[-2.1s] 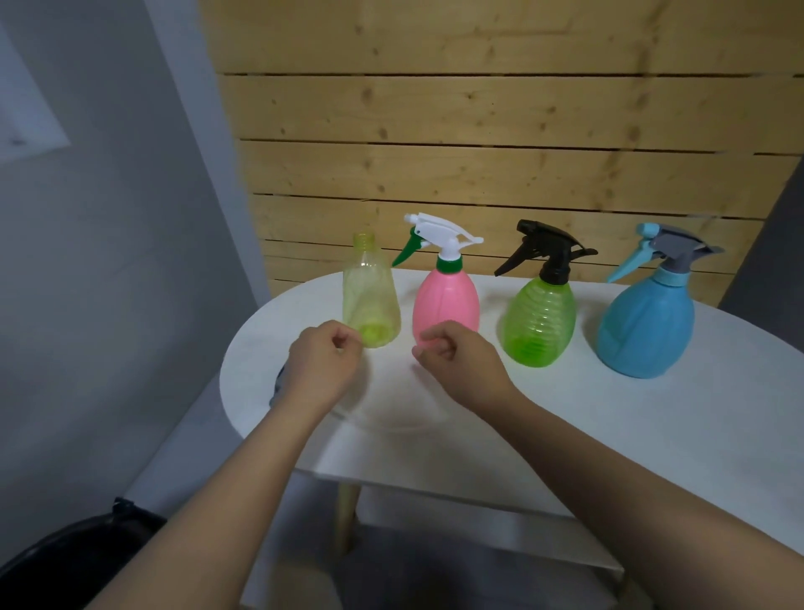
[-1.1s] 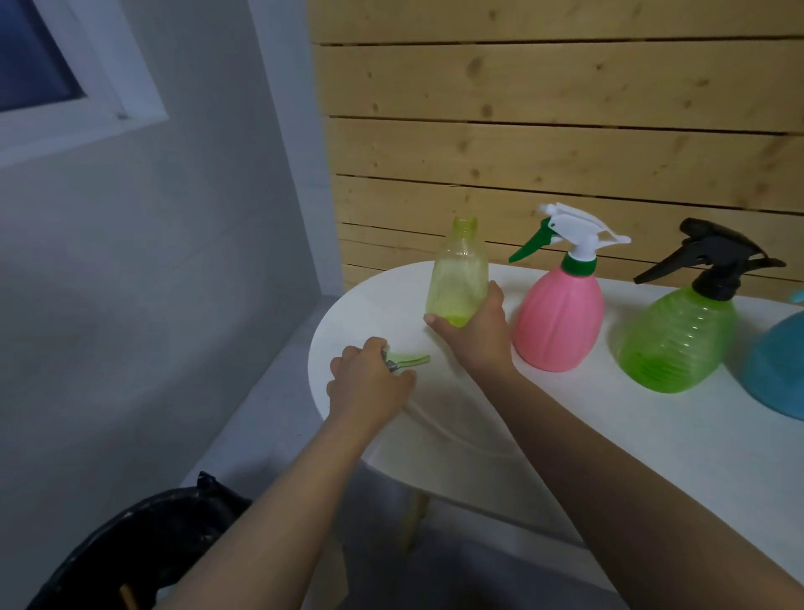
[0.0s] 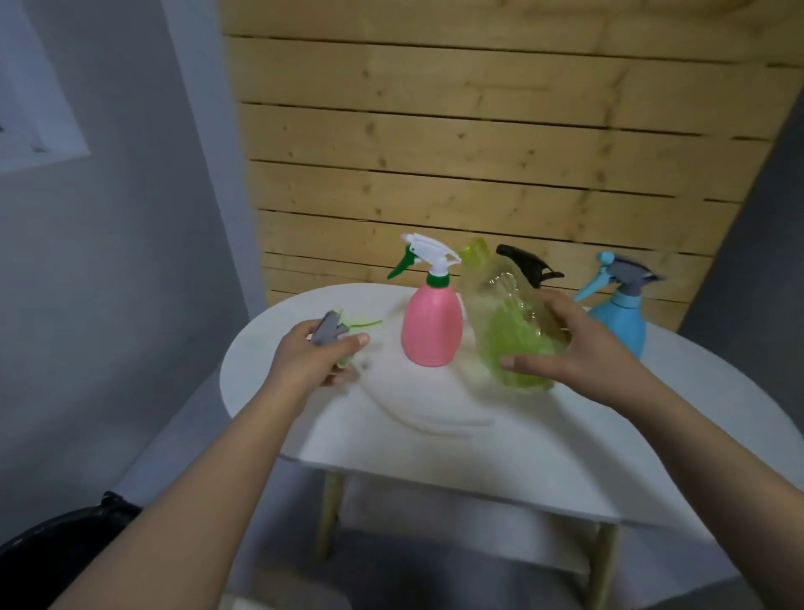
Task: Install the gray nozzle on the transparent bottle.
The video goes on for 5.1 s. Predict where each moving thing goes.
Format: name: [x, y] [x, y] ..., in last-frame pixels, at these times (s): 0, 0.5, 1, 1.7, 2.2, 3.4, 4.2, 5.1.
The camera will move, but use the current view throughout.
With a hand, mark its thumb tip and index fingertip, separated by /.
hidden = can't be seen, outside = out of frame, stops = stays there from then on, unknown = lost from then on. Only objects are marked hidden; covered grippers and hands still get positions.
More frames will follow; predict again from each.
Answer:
transparent yellow-green bottle: [509, 318] [572, 362] [574, 361] [555, 371] [524, 381] [542, 414] [505, 374] [506, 376]
gray spray nozzle with light green trigger: [330, 331] [349, 314] [335, 316] [349, 298] [435, 323] [432, 337] [407, 322] [403, 323]
left hand: [365, 331]/[340, 323] [373, 304]/[354, 303] [364, 304]/[336, 306] [386, 301]/[336, 278] [458, 351]/[448, 334] [457, 373]/[446, 331] [430, 352]/[424, 331] [434, 351]/[426, 333]
right hand: [499, 362]/[517, 294] [567, 406]/[572, 331] [575, 403]/[577, 329] [570, 411]/[562, 332] [537, 418]/[531, 344] [553, 379]/[541, 393] [557, 335]/[527, 397] [560, 330]/[520, 354]

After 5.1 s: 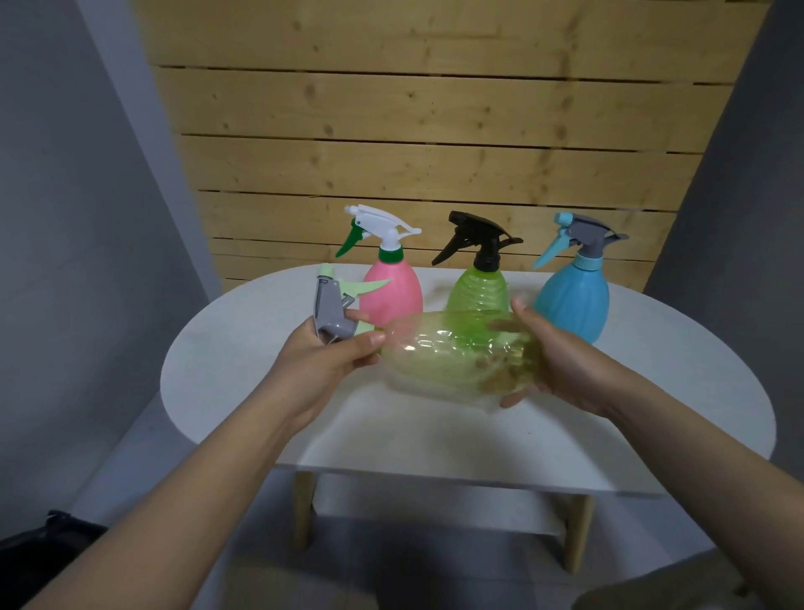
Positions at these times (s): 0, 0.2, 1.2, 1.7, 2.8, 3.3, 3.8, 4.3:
transparent yellow-green bottle: [459, 353] [444, 335] [443, 341] [440, 336] [428, 332] [436, 340] [442, 347] [447, 357]
gray spray nozzle with light green trigger: [333, 307] [314, 300] [311, 300] [307, 301] [296, 297] [305, 296] [311, 295] [319, 297]
left hand: [378, 334]/[368, 316] [361, 318]/[349, 302] [365, 332]/[353, 307] [357, 323]/[344, 301] [344, 307]/[334, 284] [356, 315]/[343, 298] [357, 326]/[350, 300] [355, 316]/[352, 307]
right hand: [510, 301]/[474, 329] [489, 346]/[480, 293] [498, 310]/[470, 345] [487, 321]/[468, 315] [471, 343]/[464, 303] [492, 307]/[449, 338] [493, 300]/[461, 359] [489, 311]/[463, 384]

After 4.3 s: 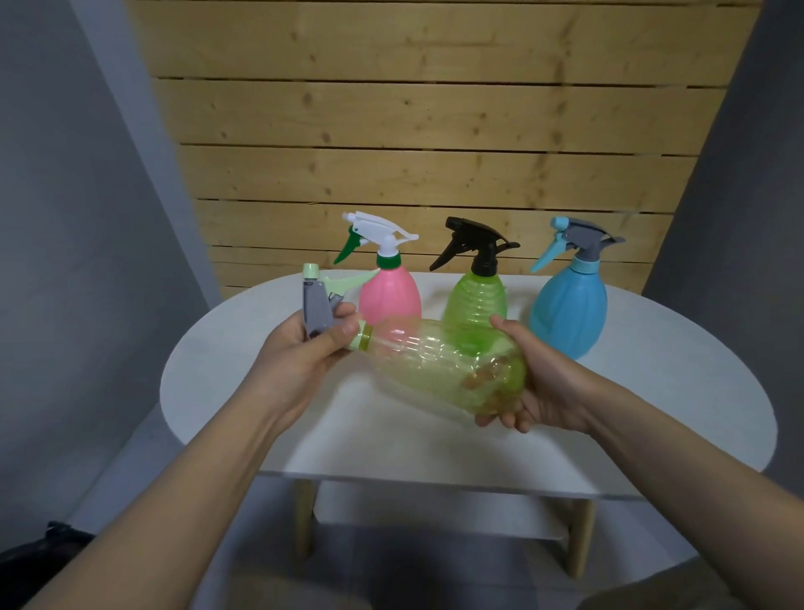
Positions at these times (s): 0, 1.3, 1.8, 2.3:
transparent yellow-green bottle: [446, 362] [416, 350] [348, 311] [293, 298]
gray spray nozzle with light green trigger: [318, 304] [298, 287] [257, 203] [256, 205]
left hand: [353, 322]/[351, 313] [331, 305]/[331, 287] [356, 324]/[343, 276] [326, 308]/[258, 264]
right hand: [487, 316]/[462, 389] [455, 332]/[445, 359] [393, 307]/[343, 358] [357, 315]/[351, 320]

